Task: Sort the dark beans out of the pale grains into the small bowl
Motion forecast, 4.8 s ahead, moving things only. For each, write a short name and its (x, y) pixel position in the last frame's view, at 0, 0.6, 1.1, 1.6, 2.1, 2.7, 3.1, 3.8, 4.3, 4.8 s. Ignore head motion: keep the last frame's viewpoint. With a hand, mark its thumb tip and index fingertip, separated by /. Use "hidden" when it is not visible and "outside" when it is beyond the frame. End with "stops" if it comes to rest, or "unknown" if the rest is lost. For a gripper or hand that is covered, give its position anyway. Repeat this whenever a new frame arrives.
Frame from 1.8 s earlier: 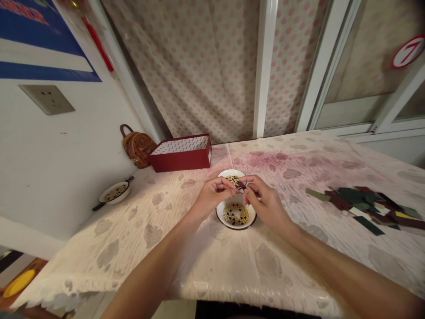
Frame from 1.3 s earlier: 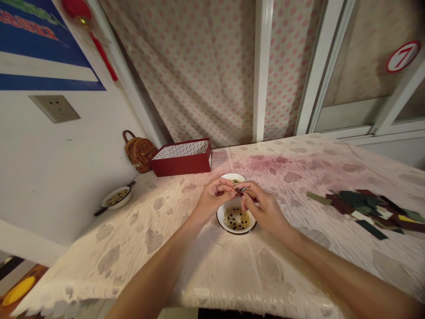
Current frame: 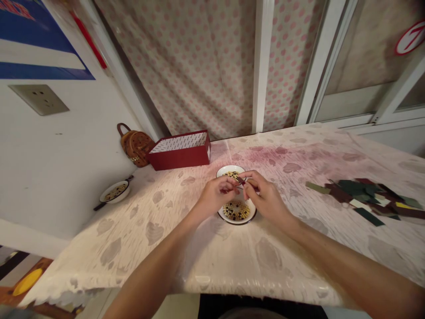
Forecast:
left hand: (238, 193)/(239, 188) (238, 184)/(235, 177) (239, 203)/(240, 203) (237, 198)/(240, 199) (238, 182)/(239, 187) (228, 177)/(231, 176) (242, 209)/(241, 208) (235, 208)/(238, 210) (233, 207)/(235, 209) (236, 186)/(231, 181)

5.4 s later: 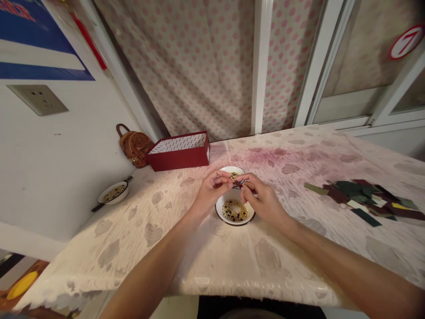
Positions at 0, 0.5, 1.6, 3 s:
left hand: (236, 185)/(230, 178) (238, 186)/(232, 179) (234, 207)/(238, 206) (237, 186)/(232, 181)

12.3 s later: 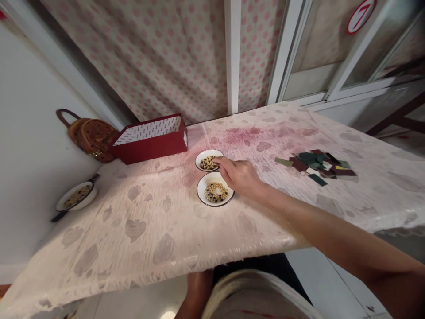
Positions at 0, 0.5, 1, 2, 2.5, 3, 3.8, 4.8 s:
right hand: (222, 167)/(214, 162) (213, 163)/(205, 159) (224, 160)/(218, 156) (223, 164)/(216, 158) (219, 168)/(211, 163) (218, 170)/(211, 165) (225, 163)/(219, 157) (219, 169)/(212, 164)

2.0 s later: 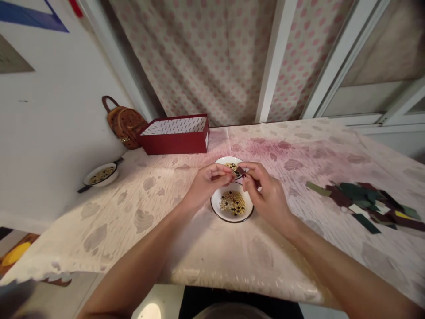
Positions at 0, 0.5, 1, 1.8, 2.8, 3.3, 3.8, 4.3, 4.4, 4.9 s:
small dark red metal clipper tool: (242, 172) (235, 175) (234, 176) (244, 170) (235, 176) (238, 174) (242, 171) (241, 172) (241, 172) (237, 175)
left hand: (234, 178)/(232, 174) (232, 178)/(230, 172) (233, 179)/(231, 171) (236, 203)/(236, 199) (233, 179)/(231, 170) (228, 173)/(229, 163) (237, 204)/(239, 204) (236, 190)/(238, 181) (235, 180)/(232, 172) (235, 178)/(231, 169)
right hand: (247, 177)/(239, 168) (240, 180)/(232, 172) (239, 182)/(232, 175) (249, 176)/(242, 167) (240, 182)/(233, 174) (243, 179)/(236, 172) (247, 177)/(239, 170) (246, 178)/(239, 170) (245, 178)/(239, 170) (242, 180)/(235, 173)

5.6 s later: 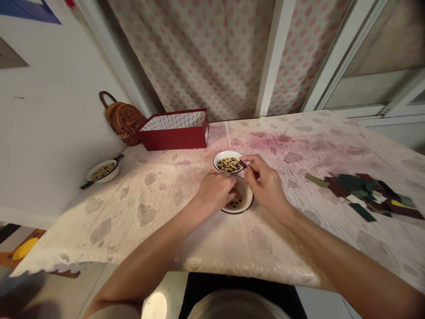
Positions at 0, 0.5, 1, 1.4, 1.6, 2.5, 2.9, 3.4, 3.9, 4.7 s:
left hand: (232, 192)/(234, 193) (230, 193)/(232, 194) (233, 183)/(233, 180) (233, 168)/(227, 167) (234, 169)/(229, 166) (231, 194)/(231, 194) (228, 192)/(230, 195) (226, 185)/(232, 185) (234, 168)/(229, 165) (226, 162)/(230, 160)
right hand: (249, 169)/(241, 162) (247, 170)/(240, 162) (246, 171)/(239, 163) (242, 174)/(234, 167) (242, 174)/(234, 167) (248, 169)/(241, 162) stops

